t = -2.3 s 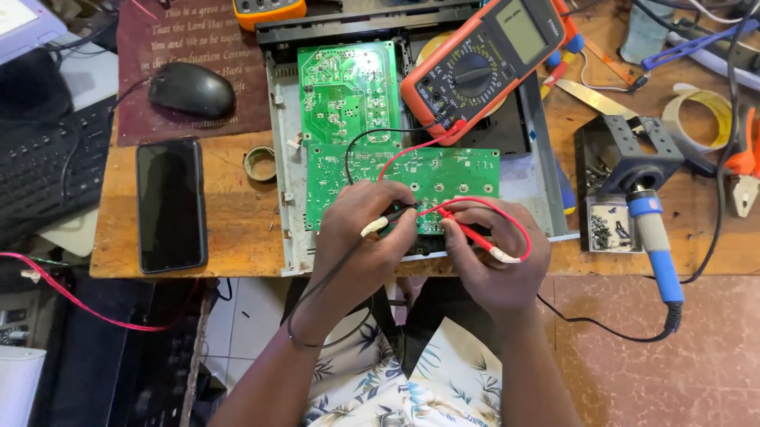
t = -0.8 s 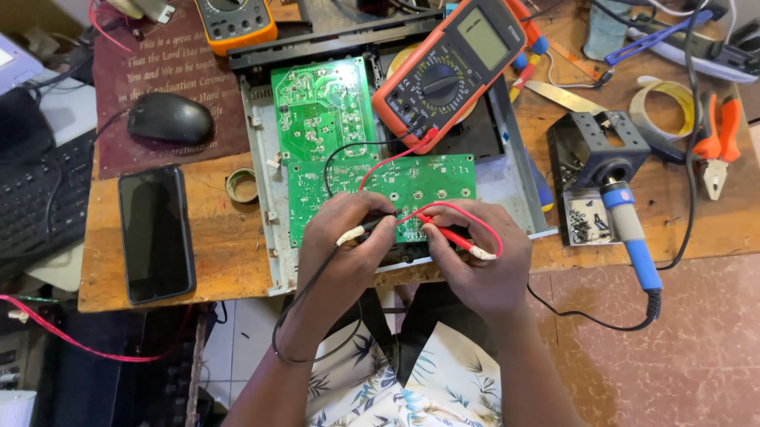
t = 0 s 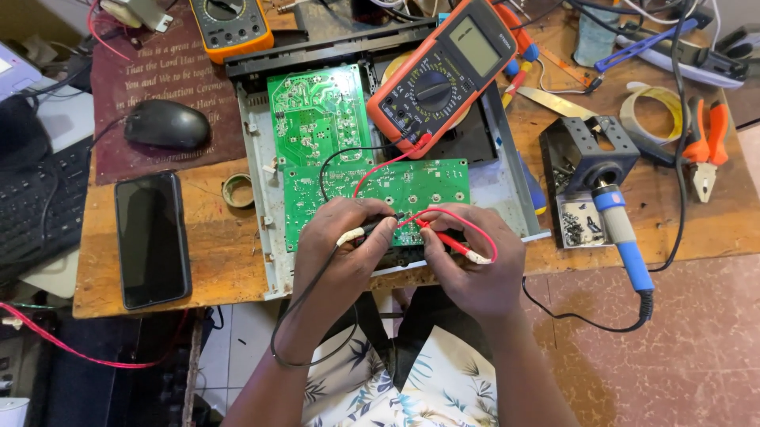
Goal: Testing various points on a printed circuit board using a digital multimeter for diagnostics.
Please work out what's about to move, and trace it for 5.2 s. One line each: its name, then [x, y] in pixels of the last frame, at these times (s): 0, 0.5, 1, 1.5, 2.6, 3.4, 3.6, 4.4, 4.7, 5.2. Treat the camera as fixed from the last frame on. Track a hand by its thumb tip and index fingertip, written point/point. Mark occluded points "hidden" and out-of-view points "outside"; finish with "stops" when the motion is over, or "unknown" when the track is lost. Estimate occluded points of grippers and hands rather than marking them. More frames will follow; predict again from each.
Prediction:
red multimeter probe: [449, 242] [451, 242] [451, 241] [457, 243] [458, 245] [457, 245] [458, 245] [473, 267] [464, 263] [454, 253]
left hand: [393, 221]/[394, 213] [392, 219]/[393, 214] [394, 218]/[396, 212] [405, 220]/[412, 208] [406, 222]/[413, 210] stops
right hand: [421, 229]/[431, 227] [422, 231]/[429, 226] [426, 231]/[433, 228] [432, 232]/[442, 230] [436, 232]/[444, 232] [433, 228]/[445, 236] [429, 229]/[446, 235] [453, 259]/[448, 249] [443, 249]/[445, 244] [440, 244]/[441, 241]

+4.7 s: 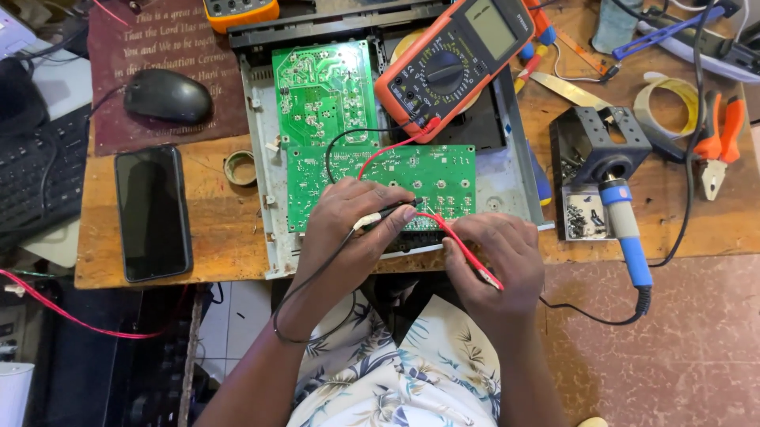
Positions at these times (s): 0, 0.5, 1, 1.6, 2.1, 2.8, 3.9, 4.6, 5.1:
red multimeter probe: [465, 250] [457, 240] [459, 245] [465, 254] [465, 255] [473, 255] [491, 250] [479, 246] [485, 246]
black multimeter probe: [384, 213] [383, 213] [384, 214] [392, 216] [393, 216] [399, 219] stops
left hand: [413, 211]/[419, 200] [414, 208]/[419, 201] [414, 210]/[418, 202] [418, 216]/[427, 206] [419, 215]/[426, 205] [424, 223]/[430, 203] stops
right hand: [446, 235]/[448, 231] [443, 230]/[444, 228] [444, 237]/[444, 234] [455, 244]/[456, 244] [453, 245]/[454, 240] [461, 239]/[460, 239] [479, 234]/[478, 231] [464, 234]/[464, 229] [470, 235]/[471, 232]

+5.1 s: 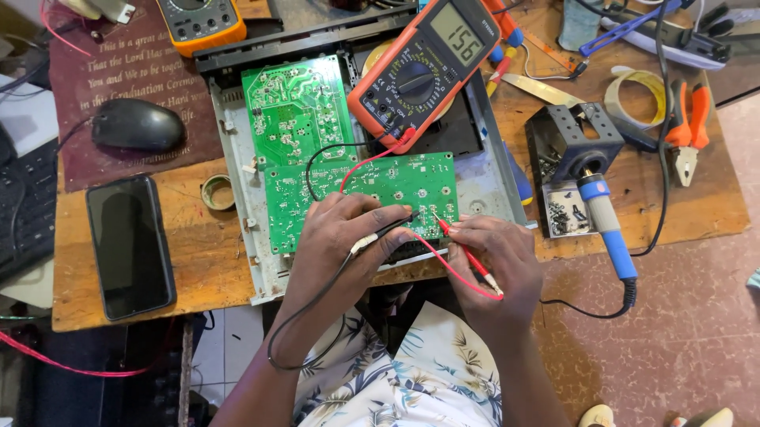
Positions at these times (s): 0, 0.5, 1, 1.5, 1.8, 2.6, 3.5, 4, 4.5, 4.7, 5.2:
red multimeter probe: [468, 254] [482, 210] [483, 182] [475, 182] [466, 181] [432, 188] [436, 193] [439, 195] [439, 195] [440, 199] [418, 212]
black multimeter probe: [381, 232] [385, 231] [363, 228] [378, 216] [358, 213] [356, 211] [347, 209] [354, 216] [351, 218] [352, 217] [355, 257]
left hand: [406, 235]/[412, 214] [411, 233]/[417, 214] [389, 222]/[400, 202] [393, 221]/[402, 180] [368, 212]/[385, 178] [369, 204]/[384, 168] [361, 206]/[375, 177] [366, 207]/[385, 187] [365, 206]/[384, 188] [365, 208]/[387, 187] [375, 262]/[376, 232]
right hand: [453, 243]/[452, 241] [474, 201]/[469, 191] [462, 173]/[470, 171] [454, 175]/[463, 174] [448, 176]/[456, 171] [414, 185]/[421, 178] [418, 187]/[423, 182] [421, 189]/[424, 182] [419, 191]/[422, 186] [419, 190]/[423, 189] [383, 257]/[375, 228]

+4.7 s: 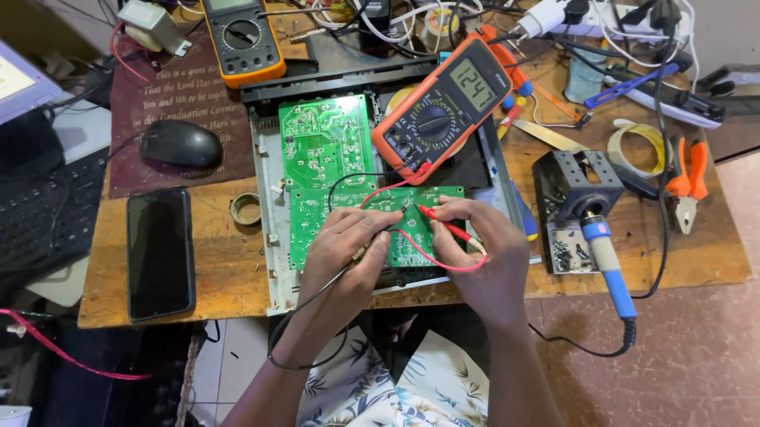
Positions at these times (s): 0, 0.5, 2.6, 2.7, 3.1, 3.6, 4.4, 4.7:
red multimeter probe: [452, 229] [433, 238] [421, 372] [439, 335] [484, 204] [460, 230] [472, 198] [463, 206]
black multimeter probe: [372, 240] [373, 275] [362, 413] [353, 391] [434, 225] [349, 210] [389, 186] [391, 190]
left hand: [384, 232]/[405, 215] [391, 281]/[393, 254] unknown
right hand: [433, 220]/[438, 219] [399, 277]/[394, 249] [400, 372]/[391, 372] [428, 343]/[413, 338] [487, 218]/[477, 211] [430, 239]/[429, 212] [454, 189]/[454, 183] [444, 196]/[444, 191]

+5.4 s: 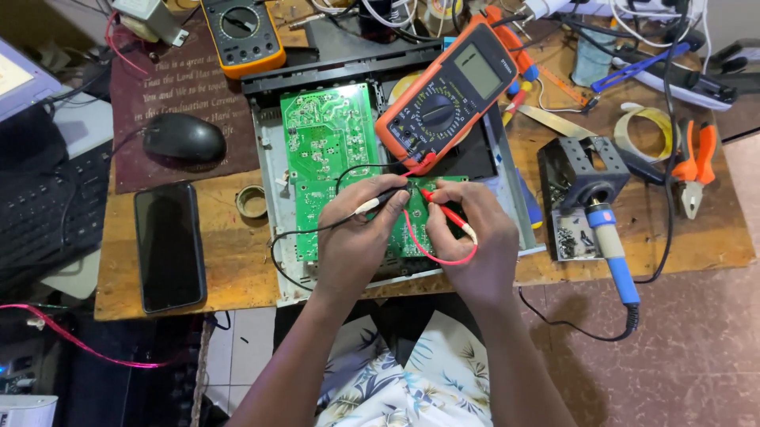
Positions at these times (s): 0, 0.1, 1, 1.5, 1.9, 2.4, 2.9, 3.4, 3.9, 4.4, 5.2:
red multimeter probe: [449, 213] [465, 212] [482, 217] [483, 214] [483, 214] [483, 217] [481, 219] [481, 217] [481, 219] [486, 220] [419, 226]
black multimeter probe: [381, 198] [380, 199] [415, 202] [420, 204] [423, 204] [423, 206] [423, 206] [421, 204] [414, 203] [376, 208] [356, 217]
left hand: [407, 189]/[406, 178] [407, 189]/[407, 178] [437, 195]/[443, 179] [442, 196]/[447, 176] [445, 197]/[449, 179] [444, 199]/[450, 183] [442, 200]/[450, 184] [443, 199]/[451, 182] [437, 197]/[445, 182] [393, 206]/[398, 198] [375, 211]/[378, 197]
right hand: [435, 202]/[438, 198] [450, 200]/[452, 199] [466, 205]/[470, 201] [469, 203]/[473, 200] [468, 202]/[472, 201] [469, 203]/[472, 202] [467, 203]/[471, 203] [467, 204]/[471, 204] [467, 205]/[470, 203] [467, 207]/[472, 208] [408, 218]/[408, 212]

